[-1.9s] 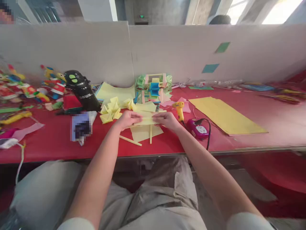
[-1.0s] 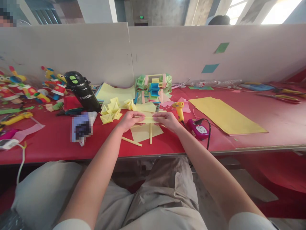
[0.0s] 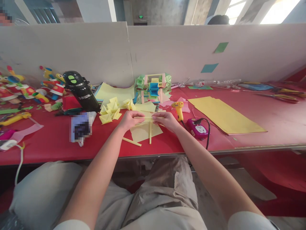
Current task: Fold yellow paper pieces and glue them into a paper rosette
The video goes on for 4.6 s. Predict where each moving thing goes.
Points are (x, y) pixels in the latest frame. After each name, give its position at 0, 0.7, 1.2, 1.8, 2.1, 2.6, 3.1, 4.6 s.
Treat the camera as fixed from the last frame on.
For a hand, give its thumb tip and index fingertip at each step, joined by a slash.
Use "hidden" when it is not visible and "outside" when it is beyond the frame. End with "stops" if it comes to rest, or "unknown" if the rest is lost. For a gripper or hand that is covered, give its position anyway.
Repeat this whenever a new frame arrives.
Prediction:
long folded yellow paper strip: (148, 118) (150, 118) (156, 123) (159, 127) (158, 129) stops
yellow hot glue gun: (178, 109) (178, 109) (178, 109) (178, 109) (178, 109) (178, 109) (179, 107) (173, 113)
left hand: (146, 119)/(145, 117) (147, 121)/(146, 119) (157, 125)/(154, 122) (160, 135)/(159, 118) (161, 138)/(159, 118) stops
right hand: (152, 118)/(152, 117) (153, 117)/(154, 114) (155, 115)/(157, 114) (154, 122)/(157, 118) (153, 124)/(156, 119) (154, 123)/(154, 121) (173, 117)/(180, 120) (173, 119)/(174, 116)

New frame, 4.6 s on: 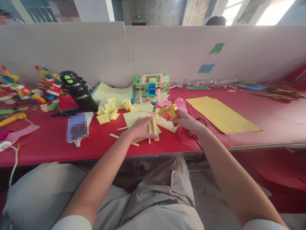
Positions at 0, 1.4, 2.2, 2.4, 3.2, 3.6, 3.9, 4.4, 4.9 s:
yellow hot glue gun: (170, 112) (170, 121) (172, 126) (172, 127) (174, 134) (182, 122) (175, 109) stops
right hand: (170, 119)/(171, 116) (169, 128)/(173, 126) (173, 135)/(177, 131) (174, 136)/(179, 133) (178, 143)/(182, 140) (184, 130)/(189, 130) (174, 116)/(176, 113) (171, 112)/(174, 106) (160, 119)/(159, 119)

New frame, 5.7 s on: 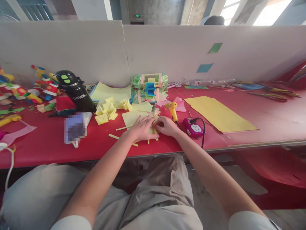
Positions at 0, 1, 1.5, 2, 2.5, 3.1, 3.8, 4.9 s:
right hand: (155, 126)/(158, 127) (155, 125)/(157, 125) (160, 120)/(155, 112) (158, 124)/(153, 117) (155, 125)/(151, 118) (153, 126)/(150, 119) (157, 125)/(151, 119) (156, 125)/(151, 118)

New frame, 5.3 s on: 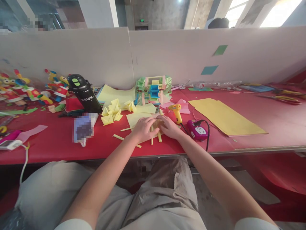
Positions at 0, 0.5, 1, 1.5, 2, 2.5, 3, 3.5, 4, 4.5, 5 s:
yellow hot glue gun: (176, 111) (176, 111) (176, 111) (176, 111) (176, 111) (176, 111) (176, 110) (177, 104) (157, 113) stops
small folded yellow paper piece: (131, 107) (131, 107) (131, 107) (131, 106) (139, 115) (139, 118) (137, 116) (137, 116) (135, 115) stops
left hand: (158, 128)/(158, 121) (144, 113)/(147, 115) (121, 112)/(124, 108) (119, 115)/(122, 109) (143, 123)/(142, 109) (143, 124)/(141, 112) (140, 122)/(138, 110) (139, 122)/(137, 111) (138, 121)/(136, 110) stops
right hand: (160, 125)/(156, 120) (159, 121)/(153, 119) (145, 112)/(142, 110) (133, 108)/(132, 108) (142, 114)/(145, 114) (141, 115)/(145, 118) (174, 115)/(179, 112) (171, 109)/(174, 112) (151, 118)/(155, 121) (150, 119)/(157, 122) (150, 121)/(157, 124)

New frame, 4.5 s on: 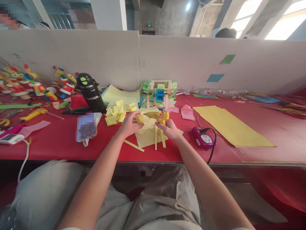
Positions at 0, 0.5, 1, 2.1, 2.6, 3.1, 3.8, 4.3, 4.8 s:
yellow hot glue gun: (162, 118) (161, 118) (161, 118) (181, 117) stops
small folded yellow paper piece: (140, 118) (138, 117) (135, 113) (126, 112) (125, 112) (128, 112) (137, 117) stops
small folded yellow paper piece: (133, 107) (133, 107) (133, 107) (133, 107) (131, 106) (137, 106) (143, 117) stops
left hand: (144, 125)/(141, 113) (144, 122)/(139, 112) (140, 119)/(134, 110) (131, 116)/(125, 108) (130, 116)/(123, 108) (133, 117)/(128, 108) (138, 123)/(141, 111) stops
right hand: (155, 123)/(162, 127) (155, 125)/(162, 128) (158, 123)/(165, 126) (146, 112)/(139, 108) (129, 110)/(131, 108) (140, 111)/(140, 110) (152, 121)/(146, 118) (148, 122)/(144, 118) (147, 123)/(143, 119)

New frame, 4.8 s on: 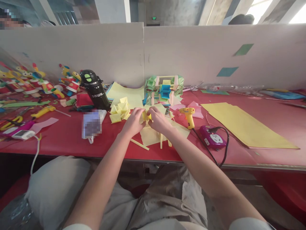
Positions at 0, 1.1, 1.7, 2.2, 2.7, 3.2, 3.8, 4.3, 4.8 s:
left hand: (144, 121)/(147, 110) (147, 122)/(149, 110) (147, 119)/(147, 108) (147, 117)/(147, 109) (147, 120)/(148, 110) (149, 126)/(151, 111) (148, 127)/(149, 107) (148, 123)/(149, 115) (147, 120)/(145, 111)
right hand: (152, 121)/(147, 116) (149, 114)/(149, 107) (147, 116)/(151, 112) (147, 117)/(154, 116) (147, 117)/(151, 116) (151, 118)/(151, 118) (151, 118)/(151, 117) (152, 116)/(152, 115) (149, 116)/(150, 114)

